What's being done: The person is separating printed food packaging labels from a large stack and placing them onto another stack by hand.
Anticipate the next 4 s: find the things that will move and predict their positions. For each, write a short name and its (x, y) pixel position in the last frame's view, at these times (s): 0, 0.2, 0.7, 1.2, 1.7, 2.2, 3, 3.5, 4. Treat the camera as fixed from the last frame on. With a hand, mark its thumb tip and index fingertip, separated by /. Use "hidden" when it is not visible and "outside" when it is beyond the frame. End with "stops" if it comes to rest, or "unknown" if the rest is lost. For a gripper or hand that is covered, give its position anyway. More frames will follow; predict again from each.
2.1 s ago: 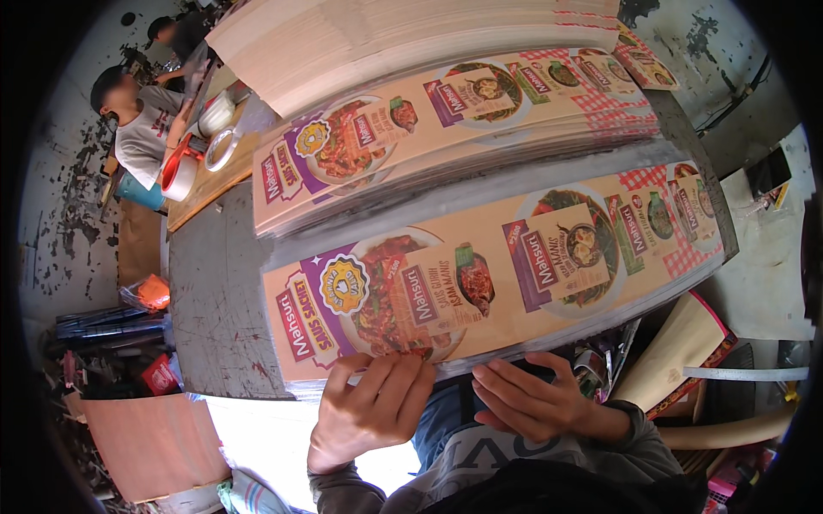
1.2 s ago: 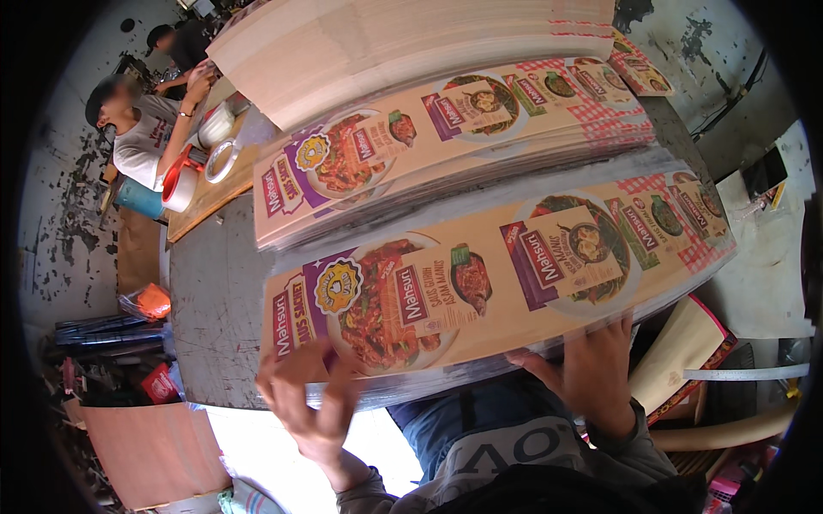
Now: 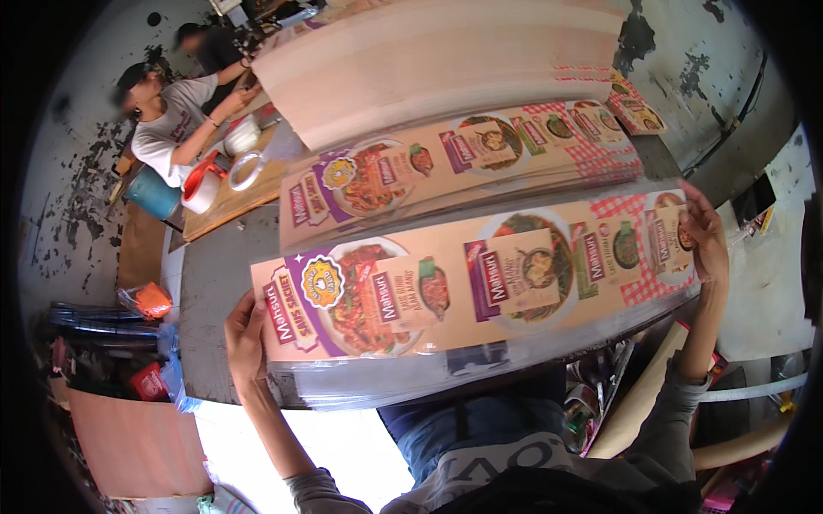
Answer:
printed Mahsuri sauce label: (465, 283) (463, 227) (471, 237) (472, 244) (464, 228) (461, 233) (456, 132) (450, 171) (452, 166)
left hand: (260, 303)/(265, 289) (220, 287)/(224, 271) (200, 287)/(209, 267) (208, 280)/(199, 255) (201, 257)/(217, 245) (198, 252)/(215, 244) (195, 167)/(214, 156) (309, 264)/(277, 209) (277, 290)/(256, 255)
right hand: (683, 213)/(679, 183) (717, 181)/(717, 152) (736, 165)/(722, 167) (725, 170)/(719, 157) (722, 153)/(717, 138) (720, 166)/(707, 158) (677, 67)/(663, 76) (622, 176)/(616, 118) (627, 182)/(630, 132)

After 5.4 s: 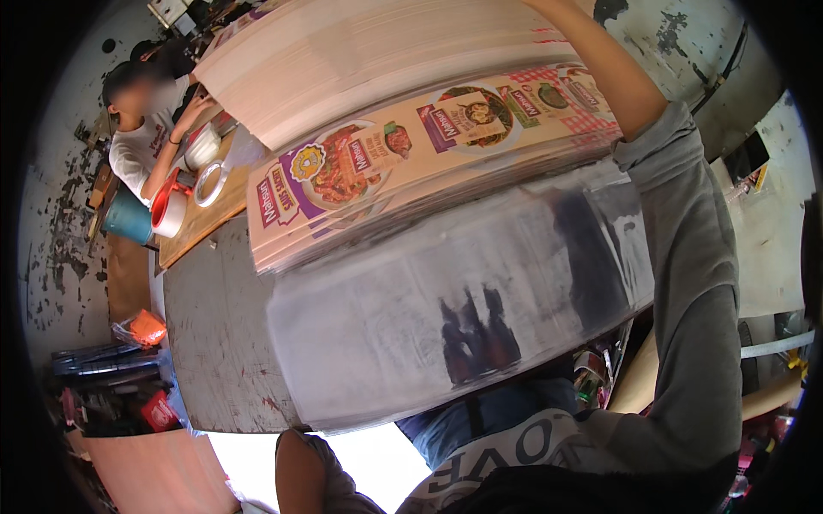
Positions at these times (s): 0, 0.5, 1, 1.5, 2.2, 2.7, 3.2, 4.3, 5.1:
printed Mahsuri sauce label: hidden (447, 221) (470, 278) (406, 123) (306, 142) (144, 135) (177, 237) (463, 189) (461, 194)
clear plastic sleeve: (482, 296) (482, 296) (482, 296) (482, 296) (476, 295) (481, 300) (476, 318) stops
left hand: (350, 431)/(332, 413) (352, 439)/(336, 421) (377, 507)/(354, 486) (387, 347)/(372, 307) (383, 328)/(381, 280) (368, 329)/(384, 327) (348, 324)/(325, 331) (272, 330)/(260, 315) (269, 310)/(249, 277)
right hand: outside (570, 223)/(587, 192) (562, 272)/(537, 170) (502, 124)/(528, 63) (390, 115)/(431, 63) (233, 92)/(284, 72) (260, 191)/(297, 157) (534, 150)/(537, 124) (525, 155)/(538, 131)

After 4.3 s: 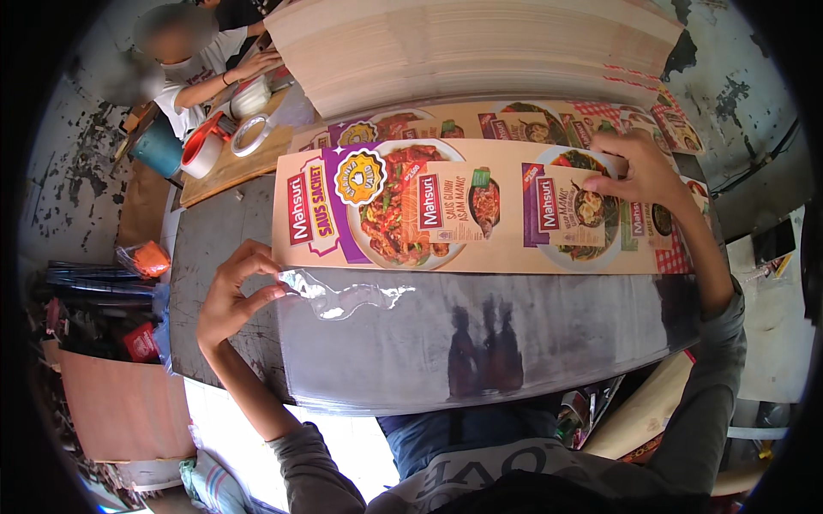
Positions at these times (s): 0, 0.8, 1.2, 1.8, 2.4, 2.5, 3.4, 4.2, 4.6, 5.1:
printed Mahsuri sauce label: (509, 206) (506, 210) (509, 207) (512, 212) (510, 214) (514, 212) (517, 216) stops
clear plastic sleeve: (495, 332) (493, 332) (475, 330) (472, 331) (471, 334) (471, 336) (473, 333) (467, 334) stops
left hand: (286, 294)/(279, 277) (288, 274)/(276, 236) (290, 270)/(274, 223) (296, 278)/(282, 259) (275, 281)/(249, 258) (292, 289)/(245, 254) (279, 283)/(248, 249) (283, 288)/(260, 252) (280, 287)/(257, 251) (280, 292)/(245, 257)
right hand: (587, 187)/(596, 163) (577, 190)/(594, 169) (490, 198)/(501, 157) (381, 190)/(391, 161) (373, 191)/(391, 161) (371, 193)/(400, 158) (378, 189)/(387, 144) (375, 191)/(407, 150) (378, 190)/(404, 158) (377, 195)/(406, 165)

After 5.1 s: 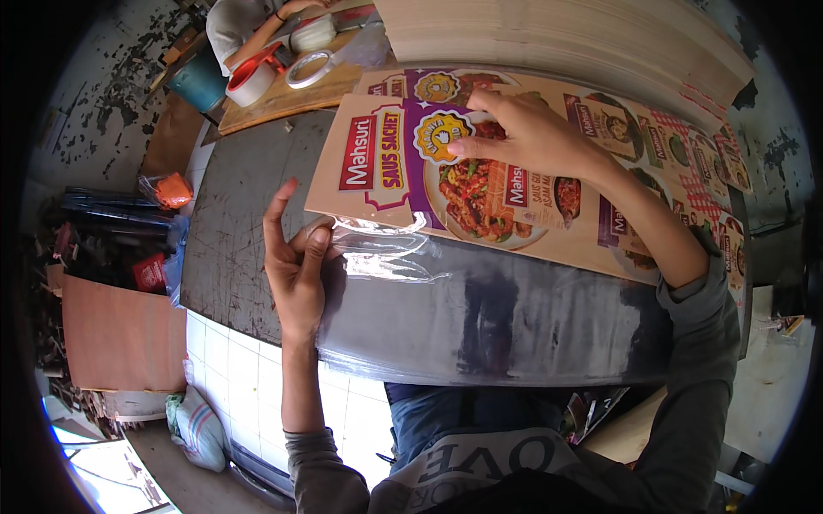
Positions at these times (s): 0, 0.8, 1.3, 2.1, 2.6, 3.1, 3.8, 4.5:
printed Mahsuri sauce label: (586, 208) (590, 209) (593, 210) (585, 226) (584, 238) (575, 228) (579, 233) (578, 255)
clear plastic sleeve: (527, 314) (525, 313) (523, 312) (523, 315) (533, 313) (562, 309) stops
left hand: (322, 232)/(288, 188) (318, 225)/(299, 196) (318, 221)/(303, 196) (321, 211)/(311, 188) (324, 203)/(313, 179) (409, 214)/(395, 143) (387, 189)/(373, 142) (366, 178)/(354, 160)
right hand: (451, 148)/(483, 125) (454, 149)/(486, 119) (461, 145)/(476, 100) (456, 168)/(481, 136) (487, 189)/(495, 150) (719, 240)/(724, 211) (727, 236)/(728, 214) (728, 237)/(730, 230)

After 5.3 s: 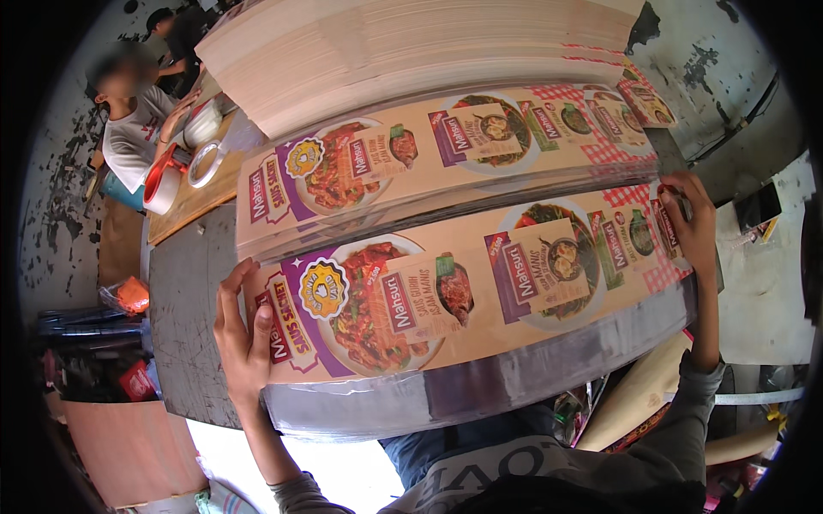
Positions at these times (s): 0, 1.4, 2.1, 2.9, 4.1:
printed Mahsuri sauce label: (478, 283) (490, 323) (491, 321) (490, 323) (493, 333)
left hand: (263, 303)/(246, 266) (260, 305)/(259, 301) (271, 315)/(271, 300) (280, 308)/(271, 303) (286, 313)/(267, 322)
right hand: (667, 193)/(668, 181) (671, 200)/(678, 199) (667, 208)/(679, 205) (667, 203)/(677, 206) (660, 209)/(671, 210)

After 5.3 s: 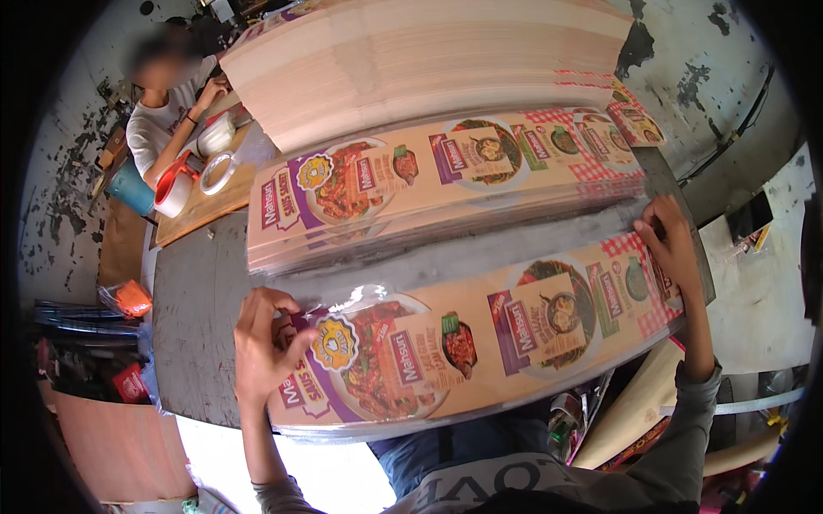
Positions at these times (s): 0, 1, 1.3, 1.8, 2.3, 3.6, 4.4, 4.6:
left hand: (311, 322)/(288, 313) (287, 299)/(277, 290) (268, 328)/(251, 311) (277, 416)/(258, 395) (275, 410)/(260, 394) (291, 397)/(265, 388) (253, 399)/(256, 384) (255, 407)/(250, 386)
right hand: (641, 222)/(652, 225) (640, 221)/(642, 219) (672, 238)/(670, 216) (693, 293)/(697, 278) (688, 292)/(696, 282) (687, 290)/(698, 275) (685, 291)/(693, 278) (683, 292)/(691, 279)

